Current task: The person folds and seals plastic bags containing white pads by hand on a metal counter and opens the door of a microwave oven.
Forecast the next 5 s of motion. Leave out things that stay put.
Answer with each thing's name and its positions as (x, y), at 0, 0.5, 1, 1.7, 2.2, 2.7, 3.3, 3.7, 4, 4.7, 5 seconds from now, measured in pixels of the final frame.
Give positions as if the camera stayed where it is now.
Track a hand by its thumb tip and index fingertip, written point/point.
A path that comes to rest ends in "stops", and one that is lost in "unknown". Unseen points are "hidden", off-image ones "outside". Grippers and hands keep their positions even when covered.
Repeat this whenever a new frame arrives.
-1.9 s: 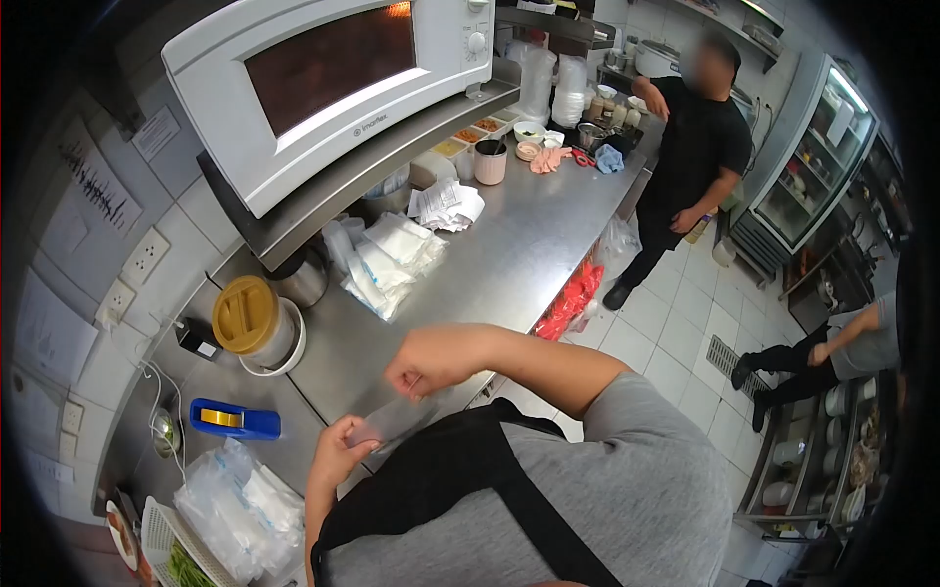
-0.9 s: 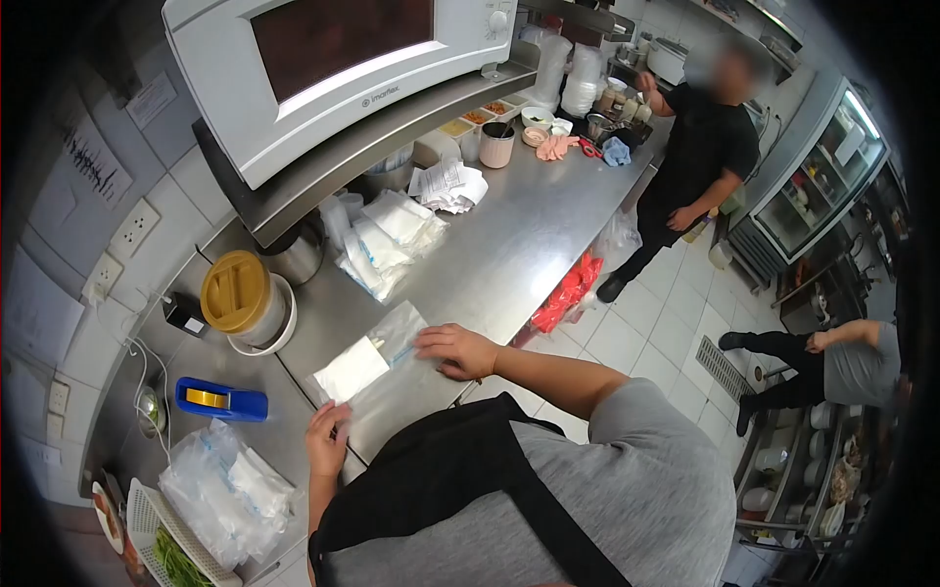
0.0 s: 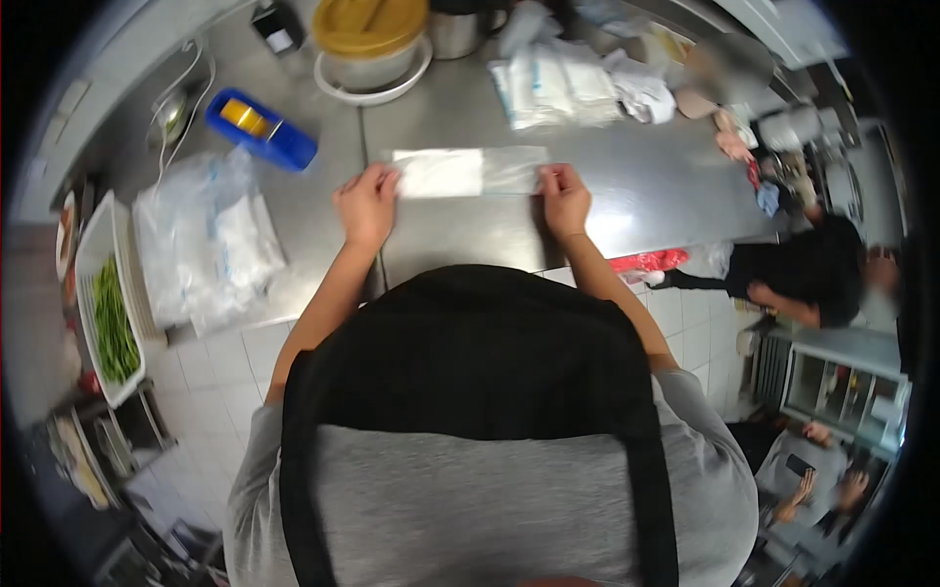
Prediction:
clear plastic bag with white pad: (467, 172) (467, 162) (469, 160) (463, 161) (478, 176) (455, 173) (452, 184) (455, 192) (467, 200) (454, 189) (452, 194)
left hand: (396, 173)/(390, 179) (398, 154)/(387, 155) (449, 175)/(457, 148) (446, 178)/(461, 146) (447, 174)/(457, 146) (445, 179)/(454, 148) (445, 181)/(456, 153) (447, 188)/(460, 156) (448, 189)/(461, 155) (450, 195)/(460, 159) (448, 248)/(457, 218)
right hand: (542, 169)/(543, 175) (545, 149)/(552, 153) (542, 149)/(554, 151) (495, 174)/(499, 157) (491, 197)/(500, 201) (460, 197)/(469, 187) (457, 218)/(470, 208) (470, 216)/(482, 211) (519, 216)/(535, 207) (482, 196)/(482, 182) (482, 198)/(478, 191)

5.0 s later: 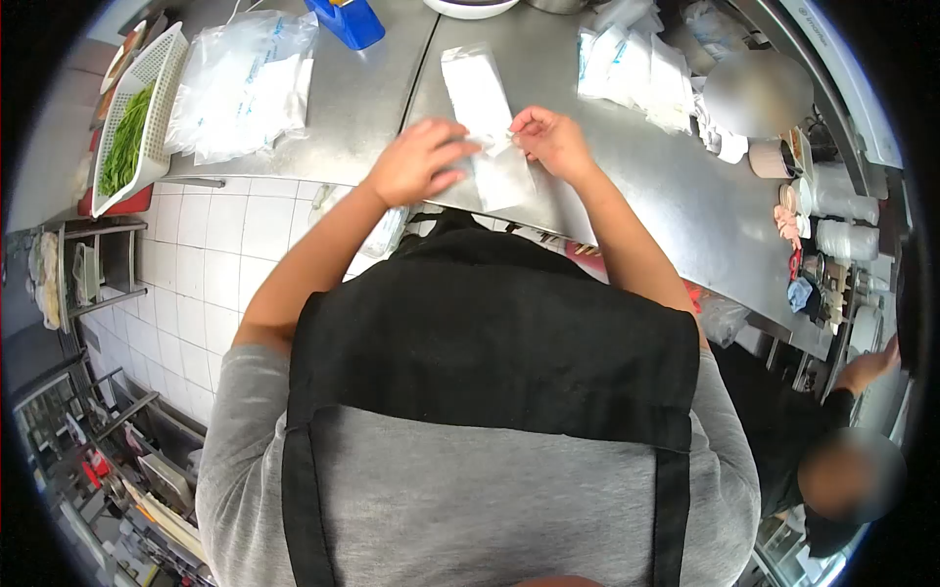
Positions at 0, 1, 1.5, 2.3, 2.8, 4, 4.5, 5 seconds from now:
clear plastic bag with white pad: (485, 120) (490, 105) (485, 108) (479, 86) (476, 86) (485, 86) (500, 100) (505, 98)
left hand: (458, 168)/(479, 140) (474, 164)/(503, 146) (475, 177)/(495, 155) (476, 115)/(457, 129) (472, 111)/(478, 109) (484, 176)/(523, 148) (487, 175)/(527, 154) (478, 169)/(507, 149)
right hand: (514, 139)/(513, 132) (510, 143)/(513, 127) (527, 160)/(519, 154) (499, 115)/(507, 120) (518, 102)/(513, 94) (498, 115)/(472, 92) (491, 67)/(482, 48) (531, 139)/(521, 126)

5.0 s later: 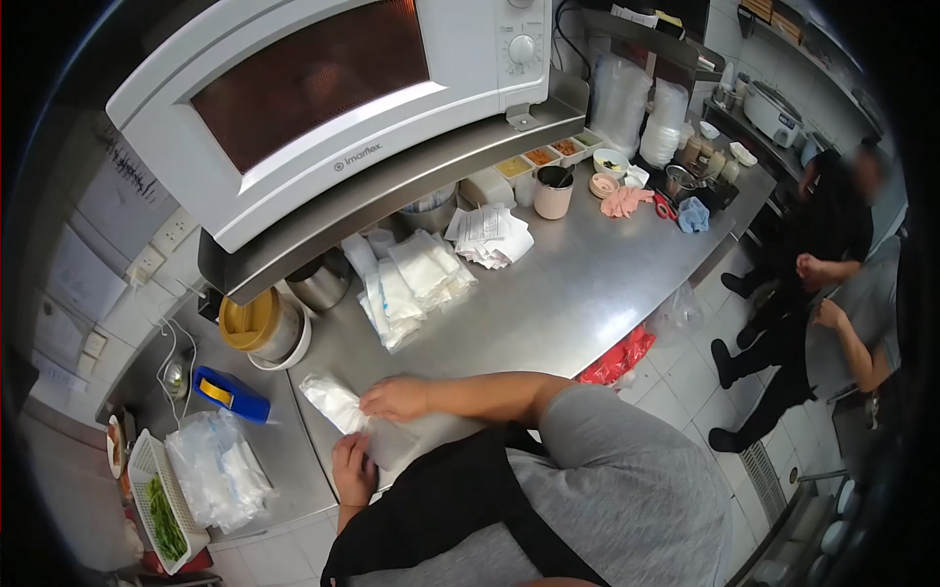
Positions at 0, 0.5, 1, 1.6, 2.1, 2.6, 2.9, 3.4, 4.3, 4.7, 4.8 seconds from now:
left hand: (367, 461)/(368, 440) (356, 447)/(353, 449) (360, 447)/(355, 444) (340, 428)/(345, 426) (367, 449)/(363, 438) (361, 447)/(356, 438) (360, 444)/(353, 436) (338, 419)/(344, 422) (343, 431)/(342, 423) (356, 443)/(357, 430) (358, 441)/(358, 432)
right hand: (381, 416)/(370, 413) (396, 422)/(374, 418) (385, 422)/(376, 414) (366, 417)/(367, 409) (384, 422)/(371, 420) (380, 425)/(363, 419) (376, 425)/(362, 424) (351, 402)/(358, 400) (357, 425)/(346, 401) (384, 422)/(376, 421) (382, 420)/(376, 419)

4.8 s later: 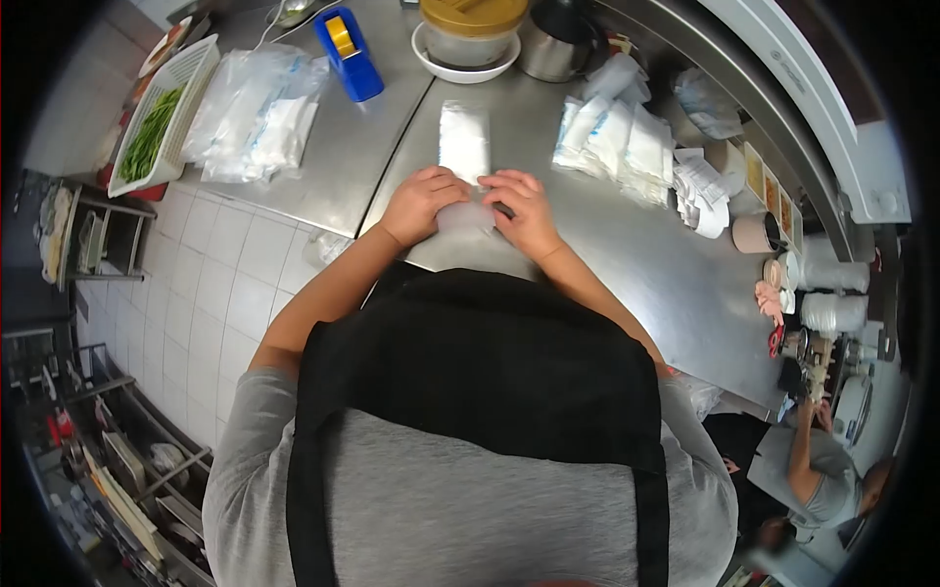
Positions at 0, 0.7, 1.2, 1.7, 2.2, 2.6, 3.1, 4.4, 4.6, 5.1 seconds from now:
clear plastic bag with white pad: (466, 154) (463, 155) (465, 145) (464, 144) (456, 140) (484, 157) (530, 170) (424, 177) (433, 189) (396, 172)
left hand: (452, 205)/(463, 198) (443, 211)/(447, 198) (451, 162)/(439, 169) (445, 157)/(435, 152) (454, 154)/(429, 113) (479, 157)/(458, 92) (518, 173)/(543, 153) (411, 202)/(439, 167) (419, 211)/(445, 181) (384, 181)/(411, 159)
right hand: (491, 210)/(491, 206) (486, 215)/(487, 201) (480, 169)/(489, 175) (473, 164)/(487, 161) (467, 159)/(478, 158) (507, 165)/(518, 174) (549, 196)/(553, 200) (436, 197)/(464, 199) (434, 201)/(453, 209) (415, 180)/(421, 182)

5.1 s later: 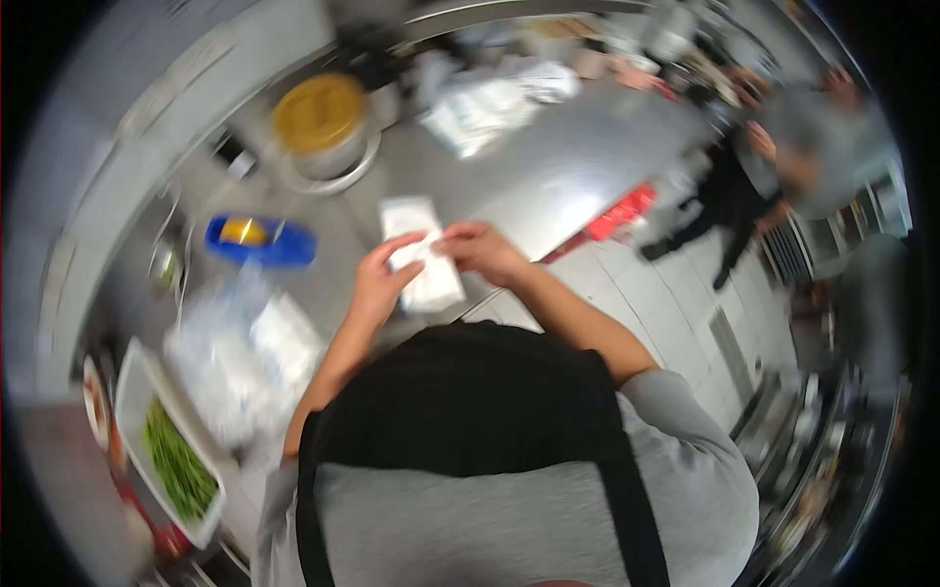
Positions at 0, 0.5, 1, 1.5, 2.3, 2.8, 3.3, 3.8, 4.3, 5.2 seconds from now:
clear plastic bag with white pad: (420, 254) (275, 335) (255, 335) (256, 341) (283, 276) (317, 253) (327, 250) (375, 274) (492, 89) (498, 99)
left hand: (422, 266)/(420, 237) (273, 342)/(248, 323) (256, 348)/(229, 332) (257, 353)/(230, 334) (283, 294)/(269, 263) (311, 272)/(302, 238) (318, 278)/(312, 253) (355, 288)/(328, 255) (353, 290)/(336, 255) (405, 312)/(402, 280)
right hand: (438, 245)/(439, 244) (261, 228)/(278, 227) (256, 248)/(267, 251) (297, 265)/(300, 262) (311, 294)/(327, 265) (359, 219)/(368, 196) (348, 266)/(357, 262) (390, 251)/(391, 242) (509, 88)/(508, 78) (471, 268)/(468, 259)

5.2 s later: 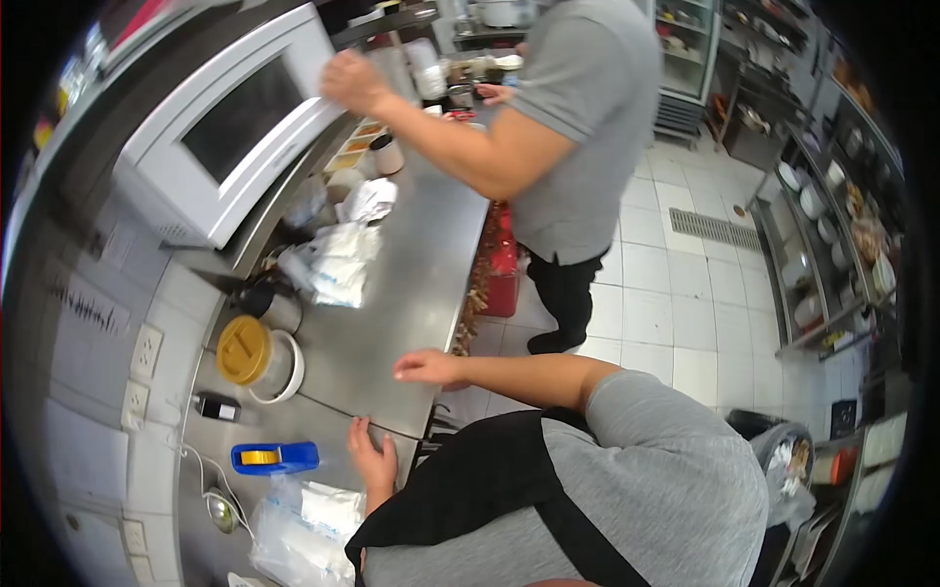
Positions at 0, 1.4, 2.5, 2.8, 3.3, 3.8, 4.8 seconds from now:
white microwave door: (242, 117) (242, 117) (242, 117) (242, 117) (242, 117) (242, 160) (154, 379)
left hand: (386, 439)/(366, 419) (578, 444)/(569, 432) (479, 374)/(472, 362) (399, 311)/(396, 305) (370, 278)/(362, 266) (452, 142)/(391, 156) (428, 351)/(412, 367)

